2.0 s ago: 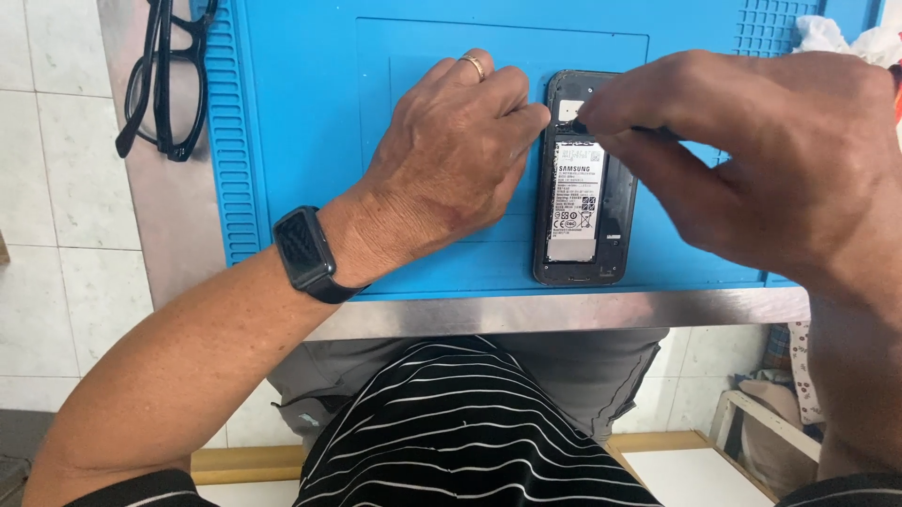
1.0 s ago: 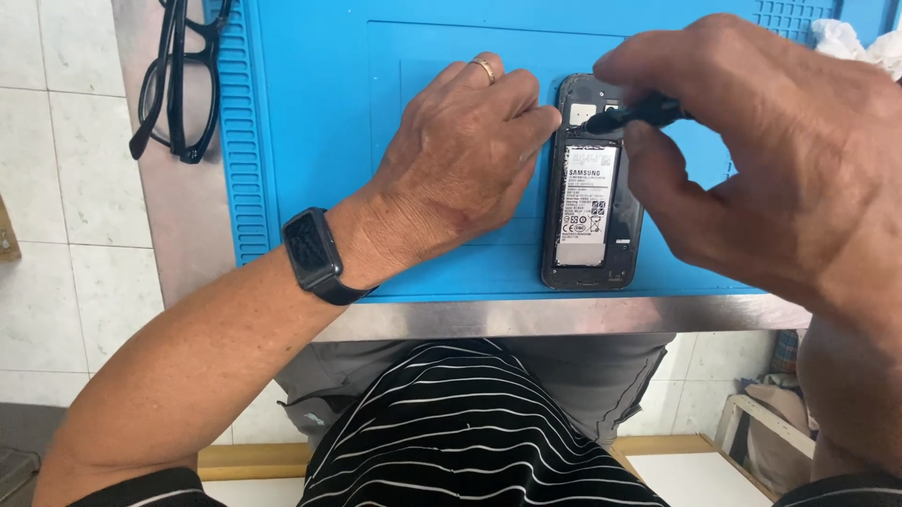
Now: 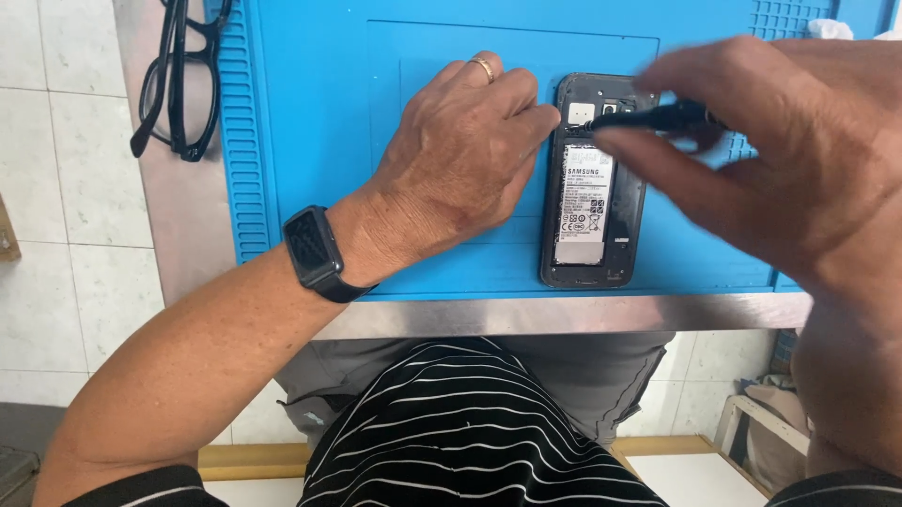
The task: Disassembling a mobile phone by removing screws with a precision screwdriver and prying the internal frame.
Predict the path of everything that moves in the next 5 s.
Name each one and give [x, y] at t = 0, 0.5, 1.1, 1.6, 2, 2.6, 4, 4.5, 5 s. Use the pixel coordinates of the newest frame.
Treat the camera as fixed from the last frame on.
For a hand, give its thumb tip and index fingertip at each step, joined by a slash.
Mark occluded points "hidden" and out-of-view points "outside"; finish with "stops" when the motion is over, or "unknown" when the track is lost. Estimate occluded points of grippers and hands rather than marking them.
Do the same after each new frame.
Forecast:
black precision screwdriver: [665, 117] [656, 103] [629, 106] [637, 98] [636, 108] [621, 110] hidden hidden [676, 139]
left hand: [515, 118]/[516, 140] [518, 120]/[520, 133] [512, 117]/[520, 133] [518, 115]/[529, 128] [519, 118]/[535, 123] [520, 117]/[540, 117] [520, 111]/[550, 115] stops
right hand: [601, 120]/[643, 67] [620, 125]/[637, 64] [575, 106]/[623, 113] [577, 108]/[627, 89] [575, 126]/[672, 137] [579, 123]/[601, 81] unknown

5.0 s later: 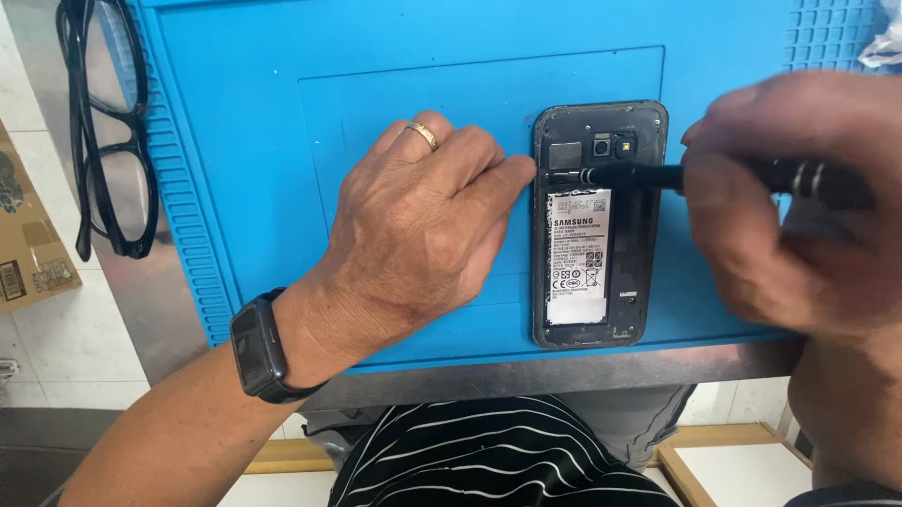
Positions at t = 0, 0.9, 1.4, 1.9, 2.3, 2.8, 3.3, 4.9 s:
black precision screwdriver: [684, 176] [643, 168] [645, 166] [622, 181] [612, 190] [750, 81] outside outside
left hand: [489, 160]/[520, 166] [488, 172]/[497, 193] [496, 174]/[516, 178] [500, 172]/[522, 169] [503, 188]/[528, 169] [490, 174]/[524, 175] [494, 177]/[525, 174] [503, 188]/[526, 174]
right hand: [707, 152]/[699, 147] [582, 180]/[649, 162] [575, 178]/[650, 155] [584, 191]/[634, 173] [571, 208]/[619, 165] [696, 62]/[739, 57] outside outside

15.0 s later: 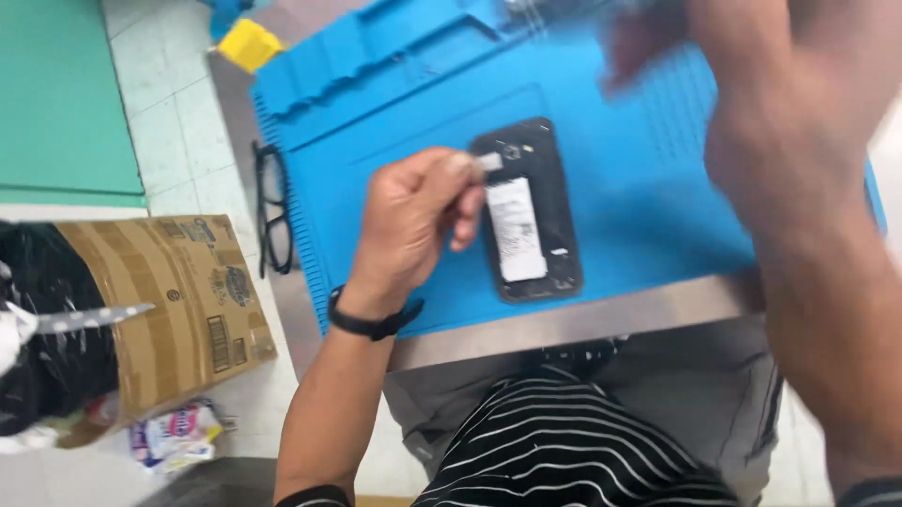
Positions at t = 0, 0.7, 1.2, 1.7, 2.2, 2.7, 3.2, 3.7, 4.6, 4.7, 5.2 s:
black precision screwdriver: hidden [592, 170] [592, 175] [605, 192] [621, 203] [687, 249] [672, 277] [718, 276] [769, 262] [767, 261] [737, 254]
left hand: [468, 160]/[477, 185] [446, 158]/[464, 190] [454, 159]/[469, 186] [482, 178]/[488, 212] [495, 184]/[520, 213] [451, 154]/[466, 164] [467, 167]/[467, 162] [529, 230]/[521, 224] [511, 253]/[508, 289] [507, 248]/[509, 270] [492, 202]/[486, 197]
right hand: outside/[653, 29] [639, 153]/[633, 148] [632, 166]/[629, 156] [601, 189]/[661, 160] [638, 198]/[671, 181] [708, 232]/[757, 220] [655, 273]/[709, 243] [720, 267]/[772, 243] [798, 251]/[834, 244] [799, 257]/[832, 242] [773, 250]/[805, 228]

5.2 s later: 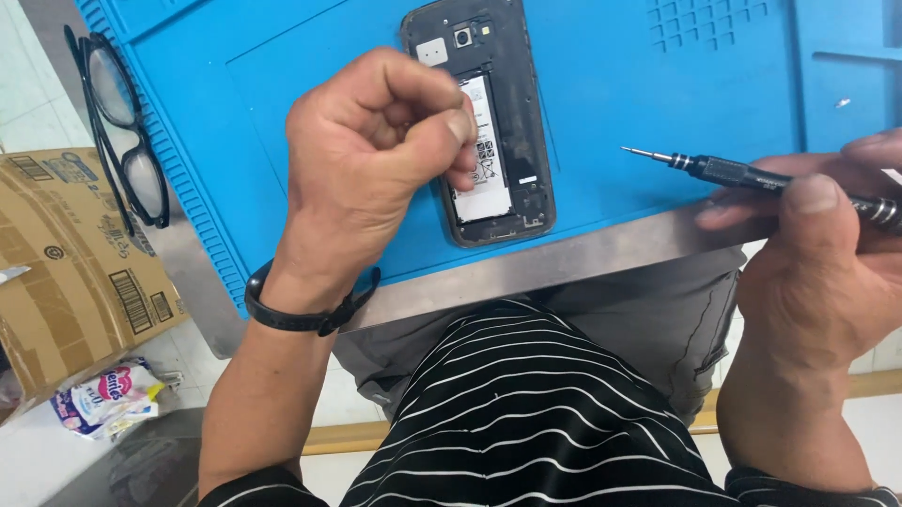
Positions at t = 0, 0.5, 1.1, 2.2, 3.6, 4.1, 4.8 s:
black precision screwdriver: [761, 182] [716, 186] [662, 166] [615, 153] [591, 169] [595, 159] [592, 172]
left hand: [464, 123]/[457, 115] [468, 121]/[465, 42] [418, 97]/[401, 39] [413, 120]/[381, 110] [413, 125]/[422, 79] [418, 128]/[420, 68] [413, 128]/[427, 84]
right hand: [814, 176]/[848, 147] [762, 180]/[806, 147] [691, 160]/[742, 137] [642, 139]/[681, 111] [633, 169]/[667, 135] [644, 160]/[669, 128] [636, 179]/[670, 141]

